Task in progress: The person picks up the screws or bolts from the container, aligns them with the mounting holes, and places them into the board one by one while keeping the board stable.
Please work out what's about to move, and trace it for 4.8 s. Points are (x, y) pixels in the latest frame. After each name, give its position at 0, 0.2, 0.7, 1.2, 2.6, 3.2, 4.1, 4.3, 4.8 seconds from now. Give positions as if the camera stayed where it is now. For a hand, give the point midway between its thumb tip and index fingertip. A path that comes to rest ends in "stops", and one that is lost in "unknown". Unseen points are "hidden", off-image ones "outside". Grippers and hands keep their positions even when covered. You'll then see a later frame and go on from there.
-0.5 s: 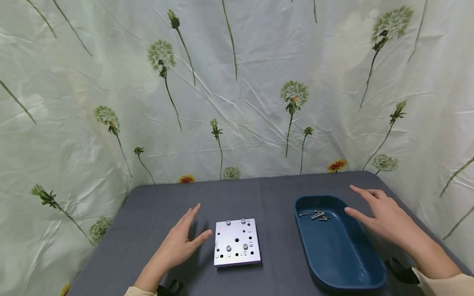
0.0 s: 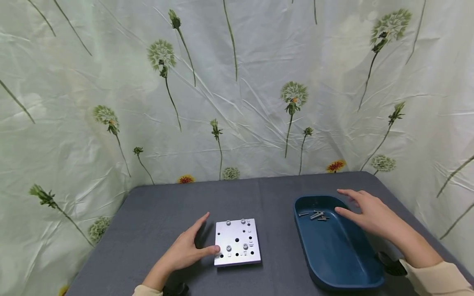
long thin metal pin: (304, 214) (304, 214) (304, 214) (304, 214) hidden hidden (314, 224) stops
left hand: (212, 231) (213, 234) (216, 239) (216, 242) unknown
right hand: (337, 201) (330, 202) (313, 208) (299, 219) (298, 224) (308, 232) (316, 229) stops

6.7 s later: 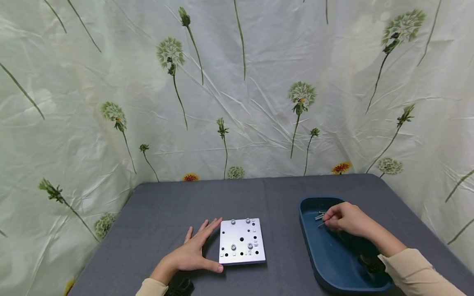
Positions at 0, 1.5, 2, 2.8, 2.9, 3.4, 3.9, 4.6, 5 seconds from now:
long thin metal pin: (322, 224) (305, 211) (301, 205) (290, 202) (288, 202) (279, 205) (272, 207) (260, 213) (254, 219)
right hand: (325, 224) (304, 210) (300, 203) (289, 200) (287, 200) (277, 201) (270, 204) (257, 210) (251, 215)

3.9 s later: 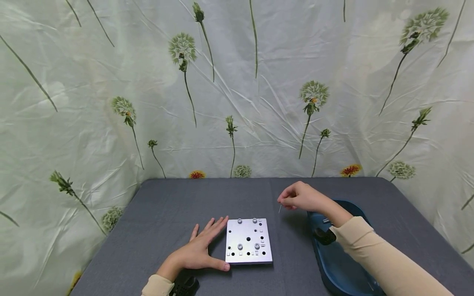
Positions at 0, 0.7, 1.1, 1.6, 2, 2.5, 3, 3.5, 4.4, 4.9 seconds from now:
long thin metal pin: (281, 208) (268, 214) (262, 219) (260, 221) stops
right hand: (278, 204) (265, 210) (259, 215) (256, 217) (255, 217) (255, 217) (256, 218) (255, 219) (267, 211) (290, 206)

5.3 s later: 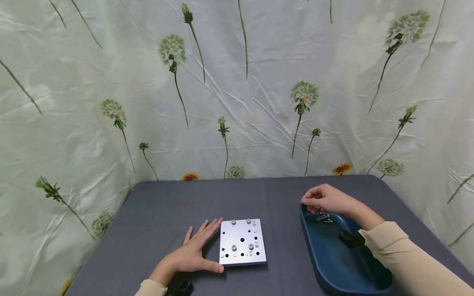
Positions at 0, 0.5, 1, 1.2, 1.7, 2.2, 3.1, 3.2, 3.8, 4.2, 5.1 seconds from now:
short metal pin: (328, 221) (328, 221) (328, 221) (328, 221) (326, 224) (324, 223) (321, 223) (321, 221) (321, 214) (316, 209) (309, 204)
right hand: (301, 206) (319, 214) (331, 224) (331, 224) (329, 225) (327, 226) (325, 226) (325, 225) (323, 217) (318, 211) (310, 202)

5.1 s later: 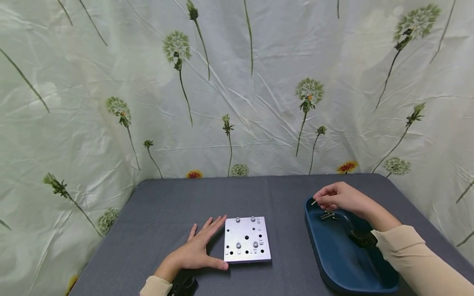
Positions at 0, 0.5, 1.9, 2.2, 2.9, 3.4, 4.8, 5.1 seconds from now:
short metal pin: (314, 202) (307, 199) (269, 204) (261, 207) (254, 224) (254, 226) stops
right hand: (315, 201) (307, 198) (269, 203) (260, 206) (252, 219) (250, 225) stops

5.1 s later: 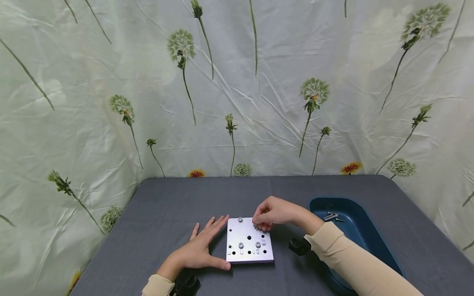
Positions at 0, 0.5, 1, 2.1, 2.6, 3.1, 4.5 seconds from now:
right hand: (252, 225) (255, 223) (263, 217) (283, 211) (302, 209) (318, 209) (337, 227)

